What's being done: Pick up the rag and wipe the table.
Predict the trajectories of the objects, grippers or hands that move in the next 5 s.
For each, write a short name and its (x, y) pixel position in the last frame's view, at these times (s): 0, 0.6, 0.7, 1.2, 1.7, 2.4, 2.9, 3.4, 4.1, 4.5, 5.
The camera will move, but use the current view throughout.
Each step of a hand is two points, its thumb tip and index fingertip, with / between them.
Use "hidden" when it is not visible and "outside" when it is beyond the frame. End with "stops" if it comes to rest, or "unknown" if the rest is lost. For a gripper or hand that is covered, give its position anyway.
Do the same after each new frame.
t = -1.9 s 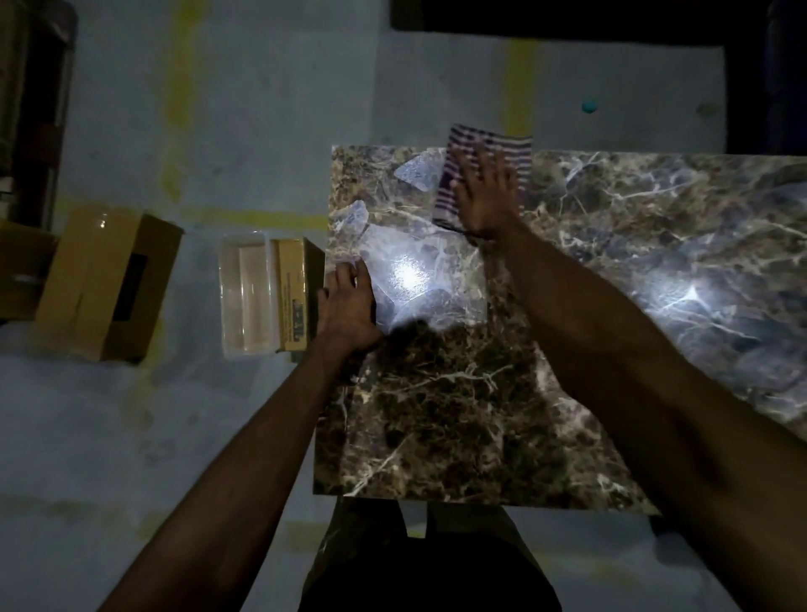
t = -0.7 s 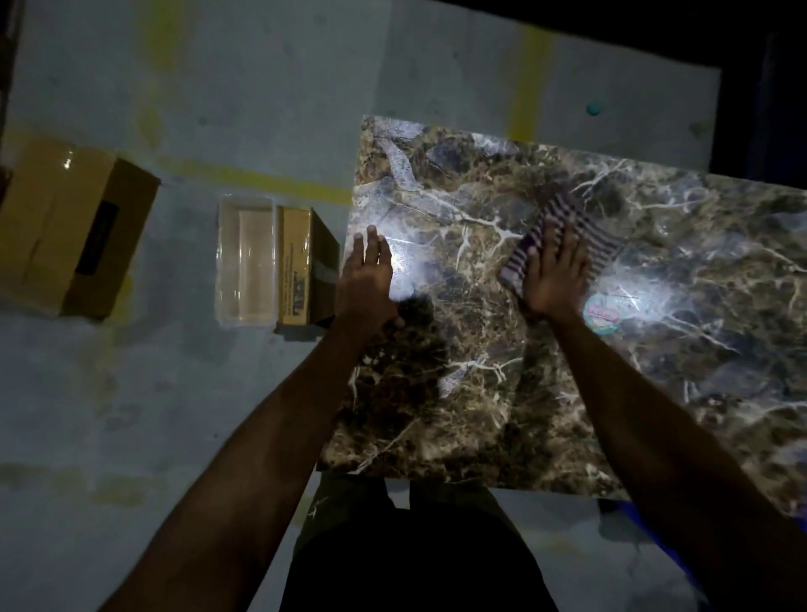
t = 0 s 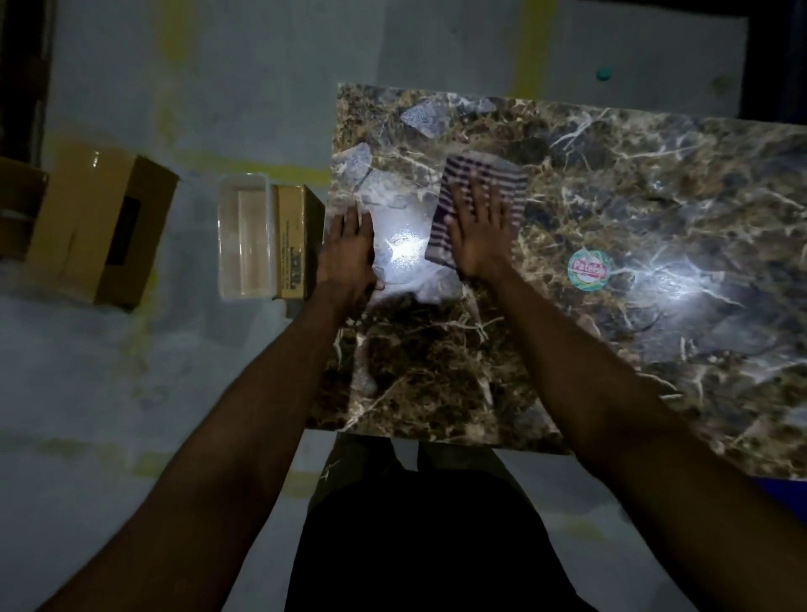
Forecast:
purple and white striped rag: (478, 212) (508, 364) (503, 343) (527, 399) (517, 408) (505, 304) (501, 258) (498, 240) (487, 235) (502, 205) (504, 185)
left hand: (376, 282)/(362, 212) (417, 375)/(405, 322) (415, 390)/(414, 344) (414, 424)/(411, 376) (440, 423)/(423, 360) (447, 356)/(433, 320) (443, 302)/(437, 205) (419, 239)/(434, 210) (415, 264)/(435, 191) (421, 220)/(431, 201) (423, 216)/(445, 162)
right hand: (452, 215)/(461, 184) (485, 370)/(482, 336) (478, 348)/(484, 313) (502, 400)/(507, 363) (495, 416)/(490, 381) (481, 314)/(476, 278) (478, 260)/(479, 227) (473, 236)/(478, 202) (465, 233)/(464, 200) (475, 199)/(484, 170) (478, 180)/(488, 147)

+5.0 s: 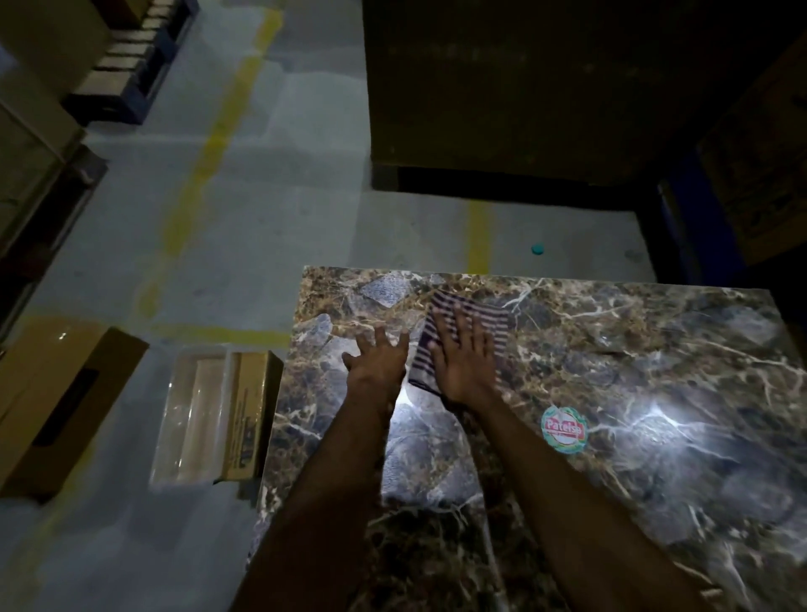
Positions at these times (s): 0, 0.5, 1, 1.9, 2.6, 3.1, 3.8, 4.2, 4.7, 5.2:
purple and white striped rag: (462, 347) (462, 319) (485, 306) (509, 412) (536, 525) (561, 609) outside outside outside (583, 599)
left hand: (384, 380)/(403, 327) (384, 381)/(403, 329) (384, 385)/(402, 330) (438, 512)/(425, 437) outside/(463, 564) outside outside outside outside outside/(490, 594)
right hand: (435, 343)/(441, 313) (438, 315)/(443, 286) (461, 302)/(468, 276) (482, 417)/(482, 382) (505, 534)/(502, 486) outside/(526, 553) outside/(485, 579) outside/(596, 607) outside/(603, 611) outside/(538, 578)

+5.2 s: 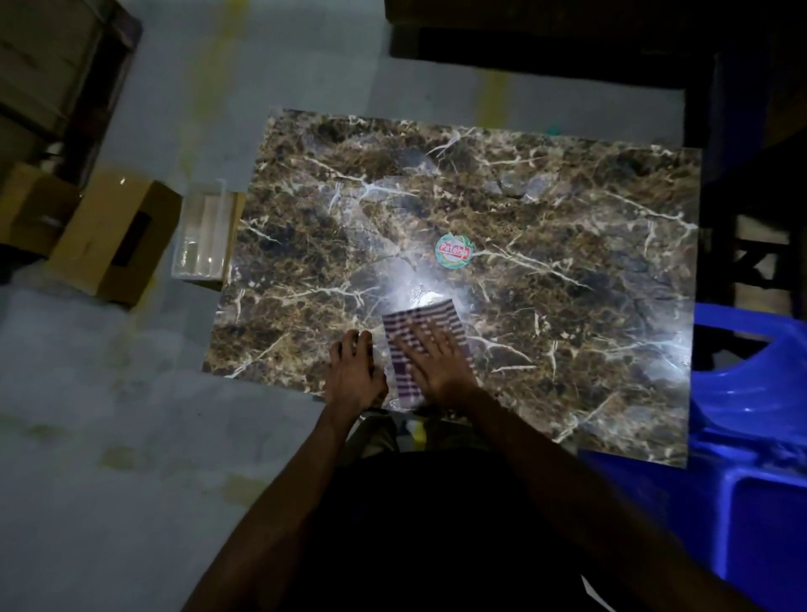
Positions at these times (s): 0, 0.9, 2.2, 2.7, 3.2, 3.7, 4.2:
purple and white striped rag: (427, 352) (469, 301) (430, 195) (438, 232) (487, 208) (484, 166) (449, 168)
left hand: (377, 373)/(365, 341) (373, 319)/(377, 296) (388, 284)/(381, 239) (400, 250)/(387, 188) (396, 252)/(392, 191) (385, 230)/(393, 190) (383, 235)/(393, 190)
right hand: (412, 366)/(400, 337) (447, 305)/(445, 276) (410, 194)/(413, 172) (418, 235)/(425, 209) (465, 211)/(477, 187) (465, 171)/(470, 146) (431, 174)/(432, 149)

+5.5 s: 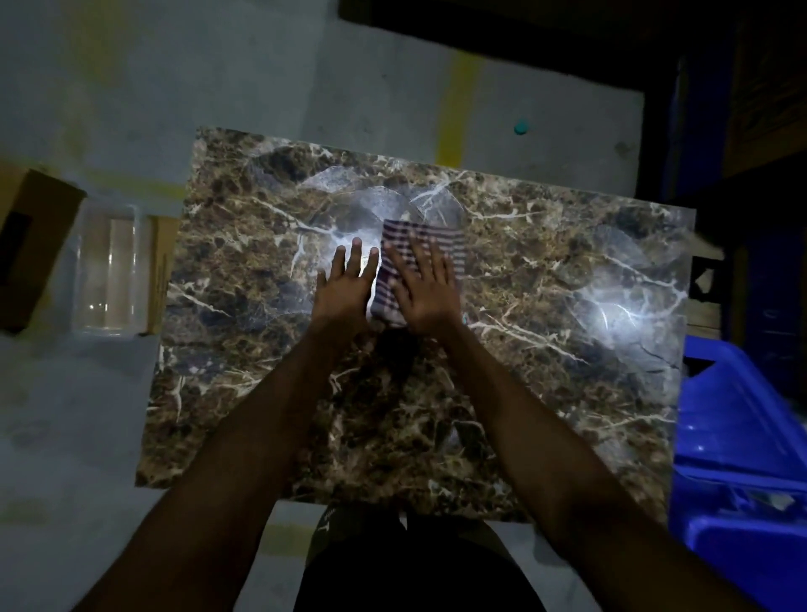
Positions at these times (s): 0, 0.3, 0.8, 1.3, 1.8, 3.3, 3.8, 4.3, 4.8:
purple and white striped rag: (420, 275) (478, 303) (456, 365) (485, 458) (455, 415) (477, 511) (493, 514) (494, 491) (515, 437)
left hand: (371, 313)/(371, 249) (362, 340)/(371, 251) (370, 394)/(370, 348) (406, 439)/(383, 371) (404, 434)/(389, 375) (367, 505)/(377, 463) (383, 505)/(384, 459) (407, 495)/(415, 421) (423, 459)/(447, 408)
right hand: (397, 281)/(397, 248) (454, 307)/(463, 275) (432, 371)/(430, 336) (467, 472)/(456, 440) (433, 429)/(426, 395) (451, 518)/(460, 464) (472, 510)/(477, 471) (469, 498)/(469, 459) (484, 438)/(499, 403)

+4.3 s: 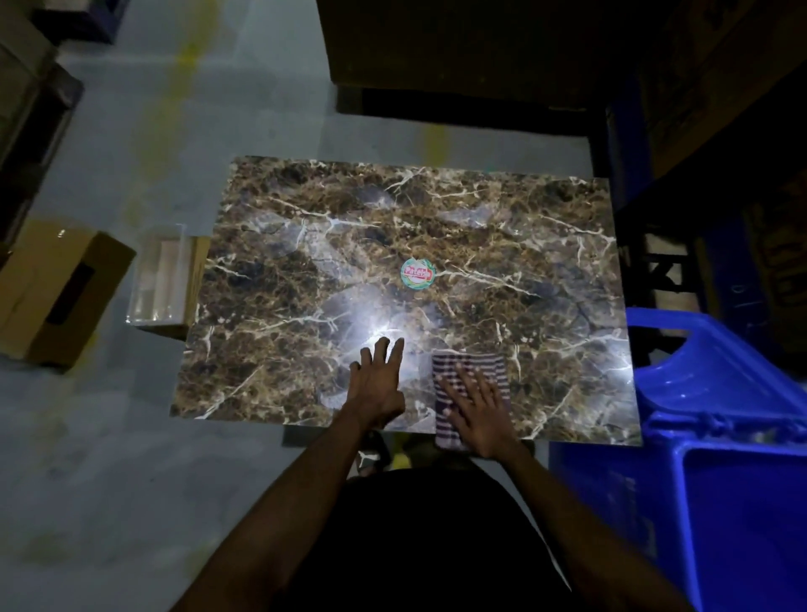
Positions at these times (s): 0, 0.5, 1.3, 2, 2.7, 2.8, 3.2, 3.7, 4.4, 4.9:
purple and white striped rag: (472, 400) (484, 354) (483, 363) (481, 328) (465, 264) (460, 238) (457, 204) (457, 243) (490, 245) (512, 206)
left hand: (395, 403)/(398, 343) (409, 380)/(424, 333) (402, 361)/(429, 320) (417, 311)/(410, 285) (421, 277)/(409, 215) (420, 275)/(408, 215) (410, 259)/(406, 212) (419, 273)/(407, 212) stops
right hand: (450, 408)/(448, 377) (457, 356)/(468, 328) (459, 374)/(460, 342) (456, 332)/(460, 301) (445, 265)/(447, 241) (440, 239)/(446, 216) (439, 202)/(441, 180) (437, 241)/(443, 217) (469, 243)/(477, 221) (493, 201)/(499, 182)

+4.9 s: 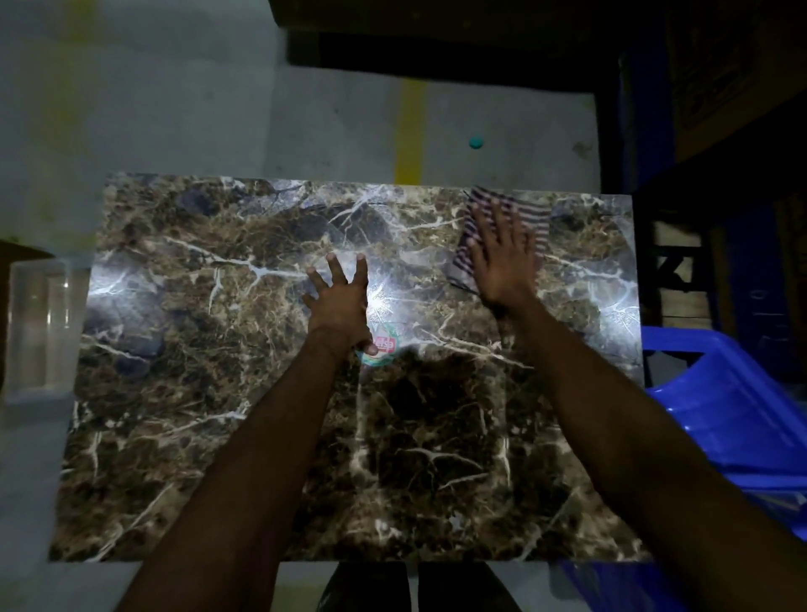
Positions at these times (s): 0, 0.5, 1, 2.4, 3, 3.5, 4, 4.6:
purple and white striped rag: (502, 245) (436, 242) (426, 294) (412, 294) (404, 370) (419, 438) (452, 393) (426, 357)
left hand: (379, 355)/(359, 256) (378, 352)/(358, 255) (376, 347)/(357, 255) (378, 332)/(356, 253) (374, 333)/(357, 256) (344, 365)/(334, 329) (327, 420)/(318, 386) (323, 417)/(317, 384)
right hand: (476, 240)/(485, 208) (411, 241)/(411, 211) (400, 297)/(404, 263) (382, 300)/(383, 267) (377, 372)/(383, 336) (391, 437)/(400, 400) (426, 394)/(437, 360) (397, 358)/(405, 324)

